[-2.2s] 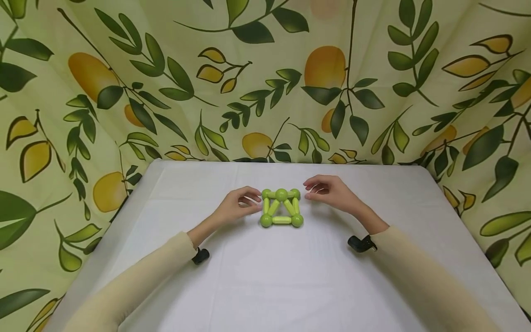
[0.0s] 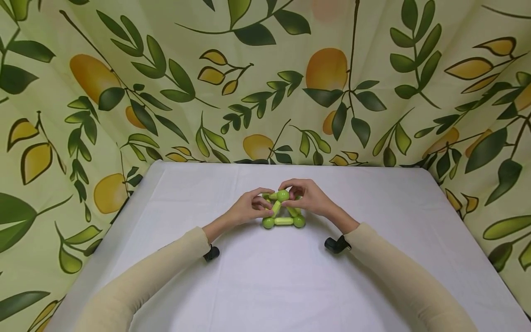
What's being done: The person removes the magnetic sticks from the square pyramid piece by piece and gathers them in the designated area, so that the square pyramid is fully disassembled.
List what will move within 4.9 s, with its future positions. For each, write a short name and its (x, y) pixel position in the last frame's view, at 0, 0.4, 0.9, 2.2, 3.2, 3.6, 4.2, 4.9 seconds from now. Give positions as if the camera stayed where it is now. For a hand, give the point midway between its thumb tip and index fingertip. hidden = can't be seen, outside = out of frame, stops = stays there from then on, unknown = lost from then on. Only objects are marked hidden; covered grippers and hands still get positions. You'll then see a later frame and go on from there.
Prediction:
green magnetic ball: (283, 196) (284, 195) (284, 194) (285, 188) (285, 185) (285, 183) (308, 172) (324, 175)
right hand: (284, 199) (284, 198) (283, 198) (284, 191) (283, 190) (283, 186) (308, 175) (327, 176)

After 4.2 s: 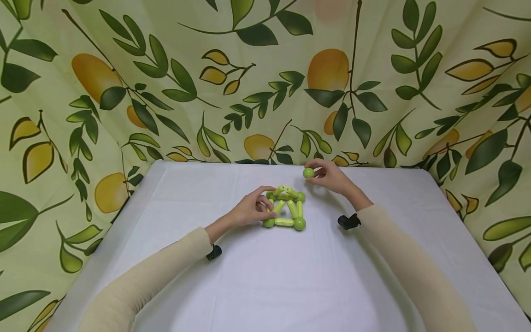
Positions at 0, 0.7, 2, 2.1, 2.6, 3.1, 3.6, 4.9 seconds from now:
green magnetic ball: (309, 172) (325, 176) stops
left hand: (278, 204) (278, 204) (277, 215) (277, 214) (271, 199) (274, 198) stops
right hand: (309, 175) (328, 176) (331, 185) (327, 188) (304, 194) (293, 195) stops

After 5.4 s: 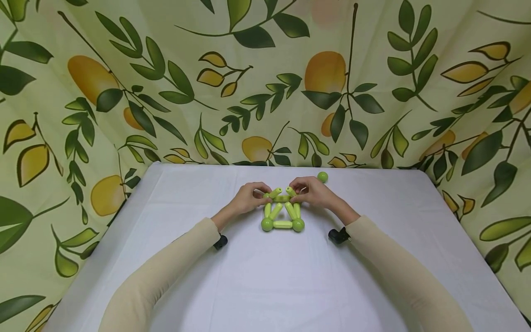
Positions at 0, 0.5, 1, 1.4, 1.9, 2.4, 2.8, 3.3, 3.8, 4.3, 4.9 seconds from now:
light green magnetic stick: (291, 192) (291, 191) (291, 189) (295, 185) (318, 184) (354, 183) (365, 183) (369, 184) stops
right hand: (292, 197) (292, 196) (292, 195) (296, 190) (322, 189) (360, 187) (373, 186) (378, 184) (378, 184) (381, 180) (362, 184)

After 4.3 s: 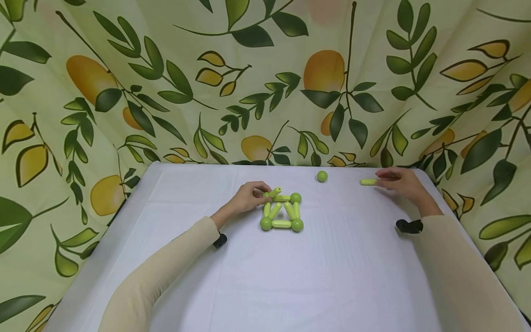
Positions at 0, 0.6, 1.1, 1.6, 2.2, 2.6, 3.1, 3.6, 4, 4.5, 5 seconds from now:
light green magnetic stick: (275, 192) (275, 192) (275, 193) (276, 193) (283, 197) (285, 197) (285, 197) (285, 196) (285, 194) (285, 193) (284, 190)
left hand: (273, 198) (273, 198) (273, 198) (274, 198) (281, 201) (274, 211) (273, 218) stops
right hand: (381, 179) (361, 183) (334, 190) (314, 193) (308, 196) (296, 199) (285, 201) stops

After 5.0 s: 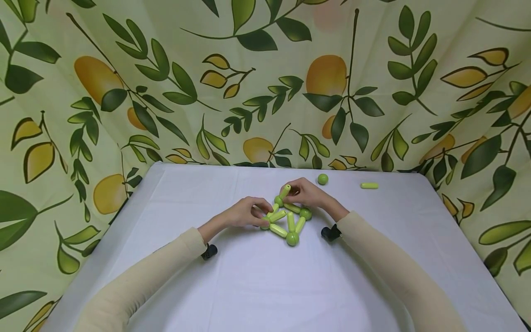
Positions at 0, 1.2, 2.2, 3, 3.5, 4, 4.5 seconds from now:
light green magnetic stick: (285, 192) (285, 191) (296, 189) (335, 193) (372, 196) (391, 188) (391, 187)
right hand: (285, 199) (286, 199) (293, 197) (332, 194) (373, 198) (395, 189) (395, 188)

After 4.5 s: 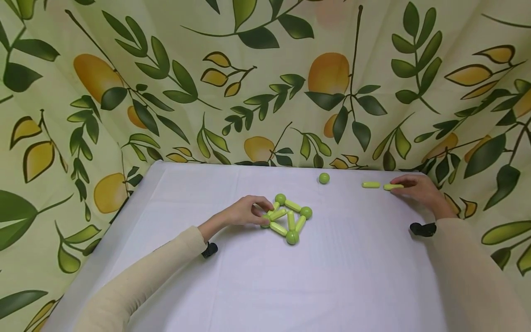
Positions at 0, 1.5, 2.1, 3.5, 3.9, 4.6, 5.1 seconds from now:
light green magnetic stick: (291, 220) (288, 223) (294, 222) (298, 221) (300, 222) (301, 224) (314, 215)
right hand: (397, 188) (398, 183) (347, 205) (303, 231) (304, 232) (303, 232) (317, 223)

